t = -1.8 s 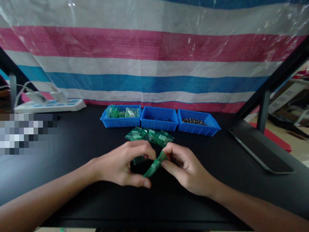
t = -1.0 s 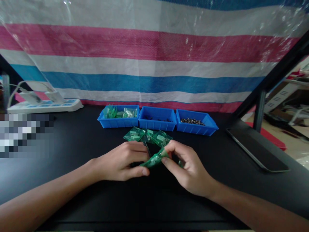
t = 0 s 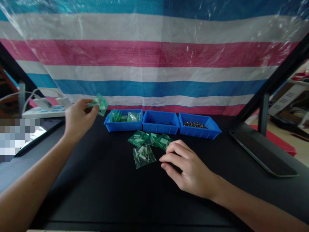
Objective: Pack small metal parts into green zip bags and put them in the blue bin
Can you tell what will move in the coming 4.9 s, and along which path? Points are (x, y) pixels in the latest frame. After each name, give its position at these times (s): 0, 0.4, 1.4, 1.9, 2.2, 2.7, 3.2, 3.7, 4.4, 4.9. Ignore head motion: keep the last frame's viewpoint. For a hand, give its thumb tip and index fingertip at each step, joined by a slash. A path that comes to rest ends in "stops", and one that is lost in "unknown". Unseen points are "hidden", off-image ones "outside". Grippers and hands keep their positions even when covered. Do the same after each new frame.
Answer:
green zip bag of small parts: (99, 104) (113, 115) (116, 117) (118, 116) (113, 115) (141, 138) (98, 102) (117, 116) stops
green zip bag of small parts: hidden hidden (196, 181) (196, 181) (196, 181) (196, 181) (196, 181) (196, 181) (190, 170) (172, 154)
left hand: (96, 108)/(93, 103) (109, 115)/(109, 111) (115, 119)/(112, 122) (113, 117)/(114, 122) (108, 112)/(111, 115) (138, 130)/(140, 133) (94, 103)/(97, 101) (113, 118)/(115, 114) (158, 173)/(167, 154) (157, 170)/(163, 147)

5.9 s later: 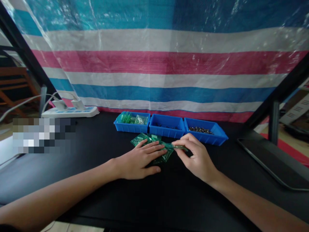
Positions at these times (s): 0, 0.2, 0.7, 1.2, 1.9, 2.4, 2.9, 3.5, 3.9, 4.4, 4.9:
green zip bag of small parts: (175, 147) (168, 151) (165, 152) (164, 159) (167, 151) (167, 147) (166, 152) (168, 153) (168, 152) (167, 155) (169, 160)
translucent green zip bag of metal parts: (160, 158) (158, 161) (152, 169) (155, 171) (141, 184) (144, 169) (139, 159) (134, 148) stops
left hand: (162, 171)/(169, 152) (165, 158)/(166, 157) (160, 154)/(158, 155) (160, 163)/(164, 161) (157, 145)/(164, 145) (159, 148)/(155, 150) (157, 156)/(156, 157) (165, 163)/(160, 164) (163, 155)/(156, 158) (163, 161)/(155, 164) (164, 168)/(155, 175)
right hand: (177, 147)/(172, 146) (177, 152)/(168, 151) (174, 154)/(173, 136) (173, 159)/(167, 157) (178, 155)/(171, 152) (164, 190)/(160, 182) (175, 155)/(174, 157) (178, 154)/(177, 159) (176, 156)/(175, 161) (175, 161)/(179, 167) (176, 164)/(183, 170)

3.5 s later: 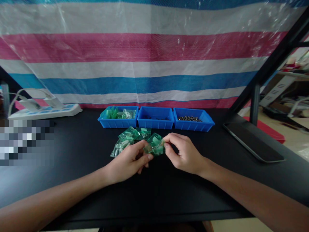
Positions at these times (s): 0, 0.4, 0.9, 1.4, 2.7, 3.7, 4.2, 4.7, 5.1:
green zip bag of small parts: (155, 145) (154, 144) (154, 147) (156, 152) (155, 143) (154, 149) (152, 145) stops
left hand: (153, 155)/(149, 156) (151, 148)/(145, 151) (151, 153)/(143, 157) (152, 160)/(145, 168) (148, 138)/(150, 150) (152, 146)/(148, 147) (151, 143)/(147, 144) (154, 149)/(150, 147) (153, 149)/(150, 149)
right hand: (166, 145)/(165, 150) (164, 147)/(163, 151) (163, 151)/(167, 157) (164, 155)/(171, 160) (165, 144)/(162, 144) (158, 143)/(160, 145) (159, 148)/(158, 140) (162, 145)/(160, 139) (160, 145)/(157, 139)

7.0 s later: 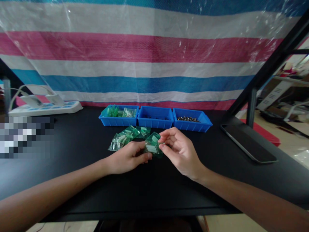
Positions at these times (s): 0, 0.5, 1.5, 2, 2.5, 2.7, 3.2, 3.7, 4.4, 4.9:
green zip bag of small parts: (154, 146) (154, 148) (151, 141) (151, 140) (152, 141) (152, 141) (152, 142) (152, 143) stops
left hand: (153, 154)/(151, 158) (153, 154)/(150, 159) (151, 142)/(148, 148) (150, 142)/(148, 148) (150, 143)/(148, 149) (150, 143)/(148, 149) (150, 146)/(149, 151) (151, 148)/(150, 152) stops
right hand: (160, 145)/(161, 137) (161, 145)/(159, 137) (159, 141)/(157, 136) (159, 139)/(158, 137) (163, 136)/(162, 137) (162, 137)/(159, 137) (160, 140)/(159, 140) (160, 142)/(158, 140) (156, 149)/(160, 146) (157, 147)/(161, 145)

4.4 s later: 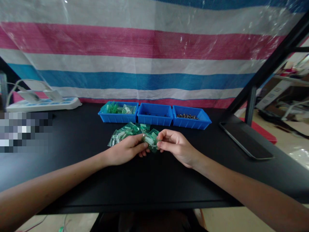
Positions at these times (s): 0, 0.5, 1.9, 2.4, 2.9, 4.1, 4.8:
green zip bag of small parts: (151, 140) (151, 141) (149, 147) (154, 134) (154, 135) (154, 138) (156, 139)
left hand: (151, 145)/(149, 150) (151, 144)/(150, 150) (145, 146)/(150, 149) (145, 143)/(150, 148) (145, 144)/(150, 149) (148, 147)/(149, 145) (147, 146)/(156, 132)
right hand: (155, 144)/(160, 142) (156, 143)/(160, 141) (155, 147)/(154, 154) (158, 136)/(159, 140) (158, 136)/(159, 141) (157, 143)/(158, 145) (159, 139)/(164, 145)

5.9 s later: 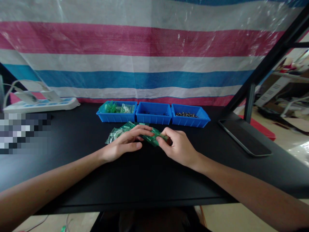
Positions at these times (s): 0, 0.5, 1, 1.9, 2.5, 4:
green zip bag of small parts: (154, 137) (154, 137) (154, 137) (153, 143) (154, 143) (154, 149)
left hand: (143, 144)/(153, 136) (146, 144)/(155, 136) (148, 145)/(156, 137) (147, 143)/(154, 126) (145, 141)/(152, 124) (145, 147)/(156, 129)
right hand: (158, 138)/(162, 143) (158, 140)/(166, 145) (158, 141)/(165, 146) (154, 140)/(150, 127) (155, 139)/(150, 127) (159, 136)/(152, 131)

